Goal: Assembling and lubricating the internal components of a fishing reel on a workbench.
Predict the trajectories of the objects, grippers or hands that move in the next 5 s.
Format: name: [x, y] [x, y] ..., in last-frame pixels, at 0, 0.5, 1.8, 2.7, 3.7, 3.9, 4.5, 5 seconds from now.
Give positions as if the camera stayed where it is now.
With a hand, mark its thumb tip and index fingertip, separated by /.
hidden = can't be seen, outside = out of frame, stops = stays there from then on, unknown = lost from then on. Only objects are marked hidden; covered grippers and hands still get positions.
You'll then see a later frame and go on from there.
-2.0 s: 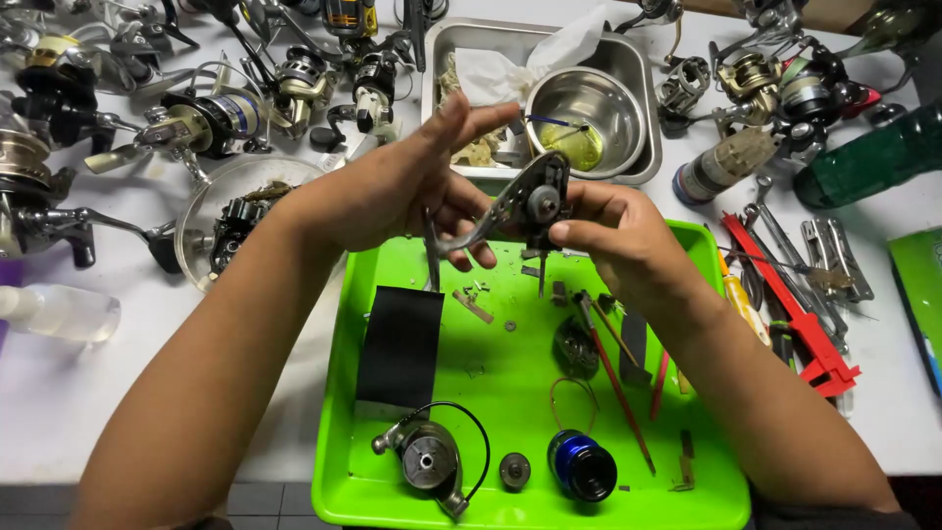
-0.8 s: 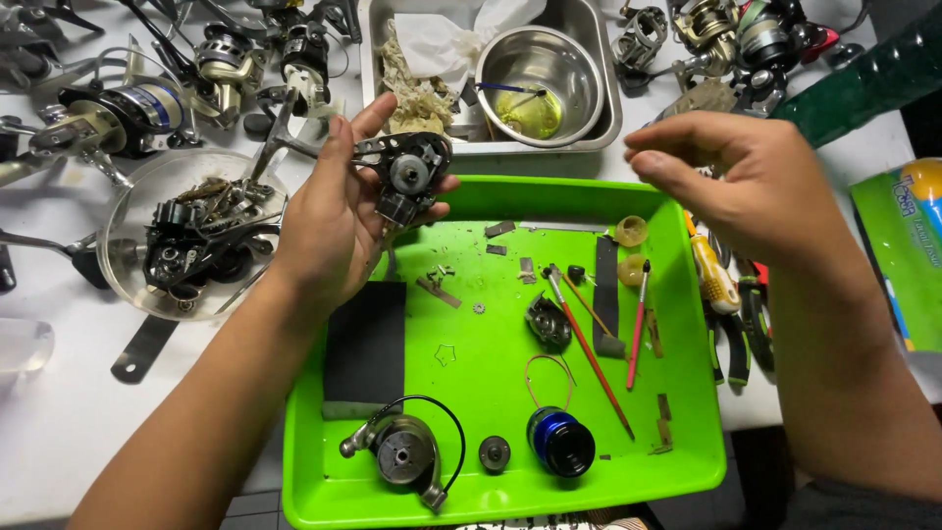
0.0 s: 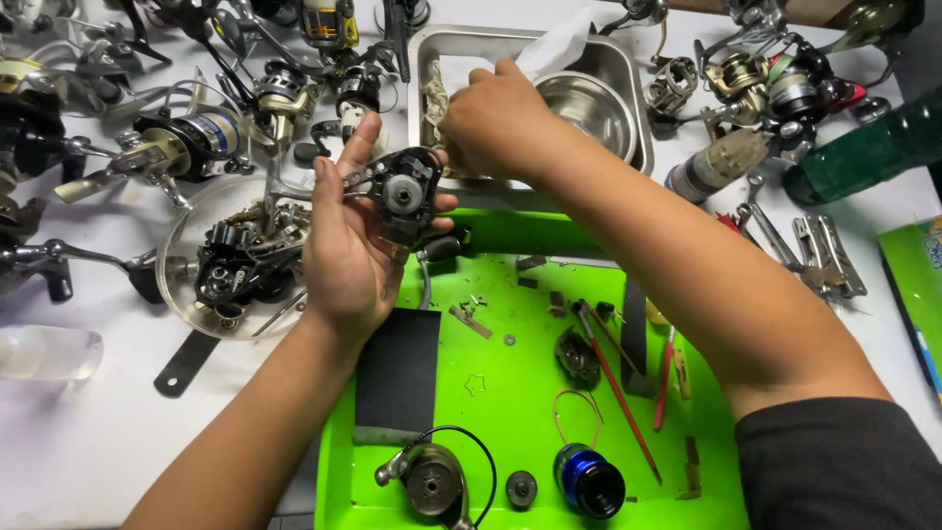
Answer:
open fishing reel body with exposed gear: [403, 191] [417, 201] [450, 232] [454, 238] [452, 210] [459, 205] [464, 214] [464, 224]
yellow screwdriver with orange shaft: [746, 306] [746, 306] [746, 306] [746, 306] [746, 306] [746, 306] [746, 306] [783, 294]
left hand: [320, 164]/[376, 118] [344, 168]/[395, 122] [414, 194]/[453, 160] [425, 200]/[456, 167] [412, 170]/[449, 146] [421, 162]/[459, 141] [430, 171]/[468, 153] [444, 195]/[470, 159]
right hand: [452, 156]/[469, 151] [460, 130]/[464, 128] [722, 337]/[740, 350] [877, 363]/[910, 335] [762, 351]/[741, 330] [766, 348]/[747, 325] [786, 322]/[792, 288] [796, 305]/[784, 287]

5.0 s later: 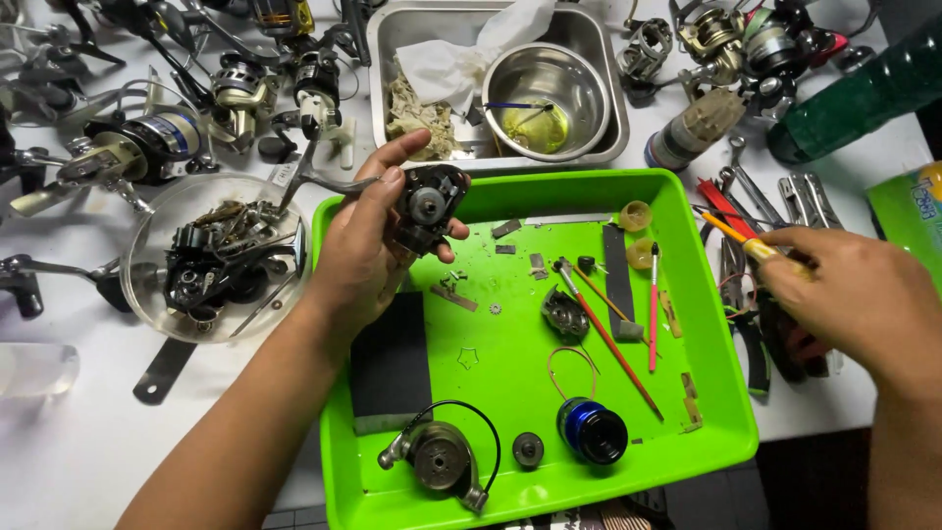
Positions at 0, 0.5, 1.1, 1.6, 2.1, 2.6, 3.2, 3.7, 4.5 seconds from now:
open fishing reel body with exposed gear: [425, 205] [431, 199] [426, 206] [428, 213] [433, 231] [441, 232] [436, 234] [438, 233] [444, 236]
yellow screwdriver with orange shaft: [765, 255] [754, 253] [564, 256] [560, 258] [561, 264] [555, 265] [564, 265] stops
left hand: [399, 176]/[428, 137] [437, 202]/[432, 134] [437, 214]/[437, 141] [445, 221]/[445, 146] [445, 237]/[464, 160] [444, 243]/[467, 160] [452, 244]/[466, 159] stops
right hand: [779, 265]/[768, 248] [736, 273]/[723, 228] [560, 282]/[549, 229] [556, 280]/[545, 232] [556, 281]/[532, 247] [557, 275]/[526, 253] [565, 280]/[551, 237] [564, 271]/[575, 240] [552, 280]/[561, 258]

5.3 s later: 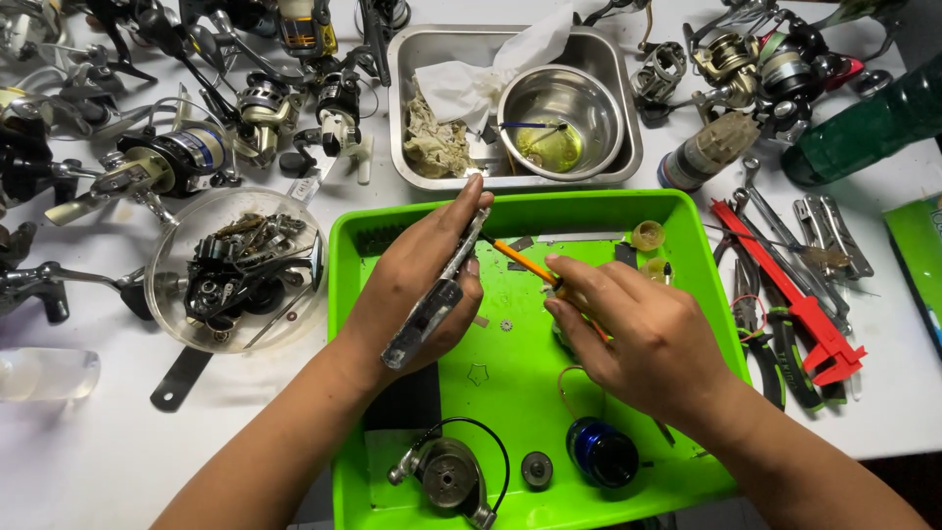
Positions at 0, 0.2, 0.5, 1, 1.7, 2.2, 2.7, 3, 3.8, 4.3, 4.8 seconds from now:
open fishing reel body with exposed gear: [461, 255] [458, 256] [461, 255] [462, 256] [459, 252] [450, 257] [458, 263] [445, 250] [445, 212] [504, 299] [532, 308]
yellow screwdriver with orange shaft: [567, 290] [560, 291] [565, 292] [564, 292] [575, 286] [552, 286] [559, 299] [563, 290] [761, 284] stops
left hand: [462, 269]/[479, 183] [458, 269]/[478, 185] [461, 266]/[484, 189] [459, 265]/[487, 192] [463, 268]/[484, 188] [473, 264]/[485, 190] [473, 266]/[491, 200] [479, 255]/[483, 178] [426, 190]/[473, 156] [492, 238]/[555, 236] [519, 227]/[557, 235]
right hand: [554, 305]/[550, 262] [549, 310]/[538, 266] [550, 311]/[533, 267] [547, 305]/[532, 263] [568, 282]/[532, 261] [556, 303]/[528, 260] [553, 314]/[521, 270] [556, 304]/[521, 262] [759, 249]/[773, 214] [521, 294]/[505, 240] [521, 279]/[510, 265]

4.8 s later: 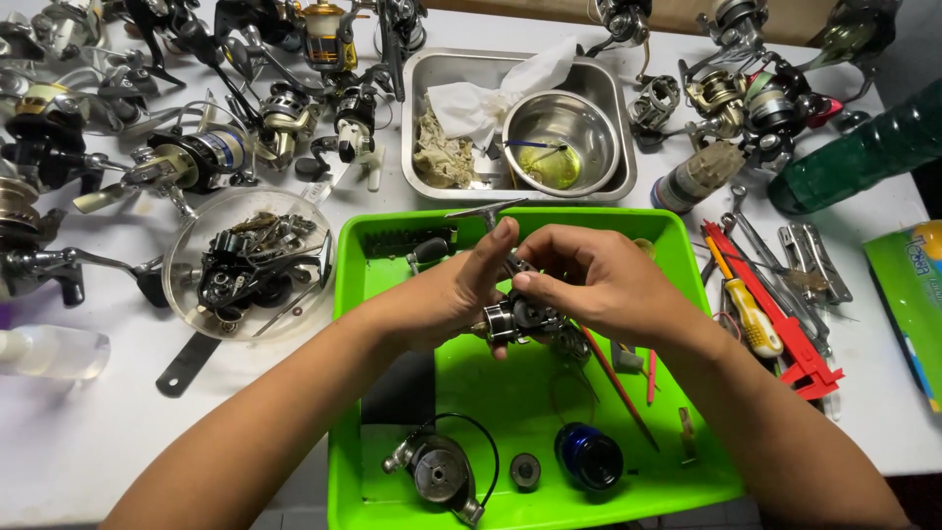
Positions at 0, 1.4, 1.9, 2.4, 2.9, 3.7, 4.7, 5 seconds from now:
open fishing reel body with exposed gear: [527, 311] [535, 283] stops
left hand: [518, 232]/[552, 245] [489, 283]/[482, 278] [486, 287]/[477, 284] stops
right hand: [518, 283]/[508, 270] [532, 254]/[530, 243] stops

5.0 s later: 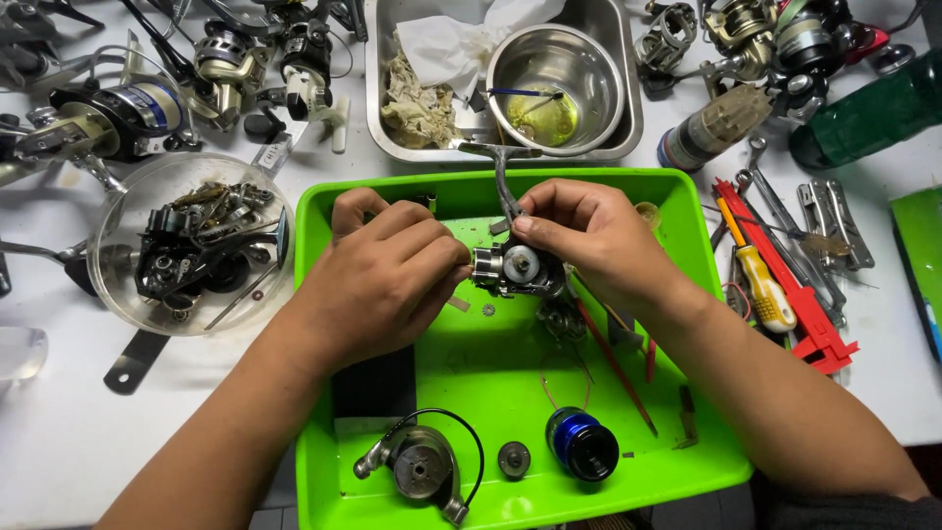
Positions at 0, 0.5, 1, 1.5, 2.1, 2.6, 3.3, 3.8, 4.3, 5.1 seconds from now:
open fishing reel body with exposed gear: [520, 264] [521, 263] [529, 265] [542, 269] [517, 264] [522, 259] [514, 267] stops
left hand: [467, 263]/[452, 266] [465, 267]/[461, 252] [518, 268]/[488, 295] [526, 261]/[504, 289] [525, 243]/[489, 225] [458, 251]/[464, 222] [466, 260]/[456, 258] [466, 264]/[457, 262] [462, 264]/[454, 274] [463, 251]/[446, 271]

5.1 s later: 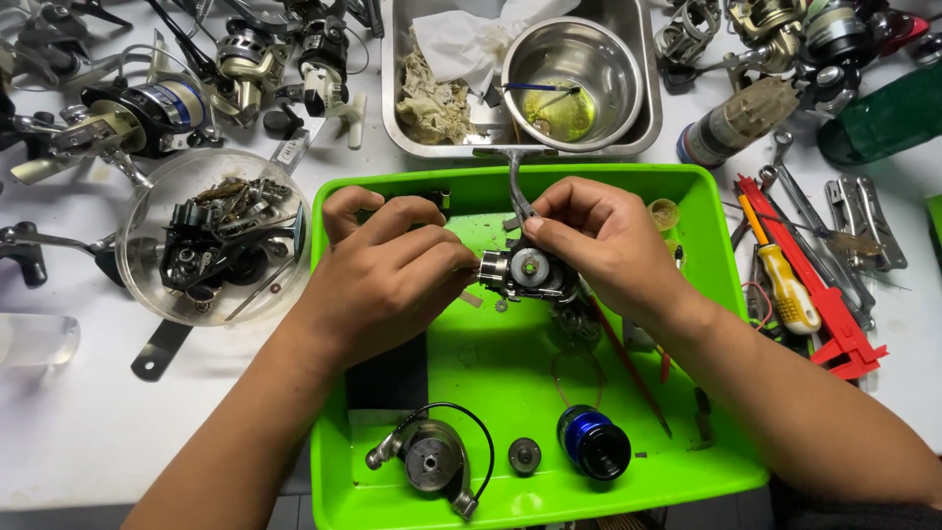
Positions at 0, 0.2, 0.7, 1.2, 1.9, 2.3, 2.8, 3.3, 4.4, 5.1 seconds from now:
left hand: [475, 248]/[458, 267] [470, 247]/[459, 268] [470, 269]/[459, 266] [468, 267]/[455, 273] [472, 256]/[456, 267] [467, 262]/[454, 269] [472, 255]/[459, 267] [446, 238]/[456, 271] [457, 253]/[455, 274] [469, 249]/[453, 278]

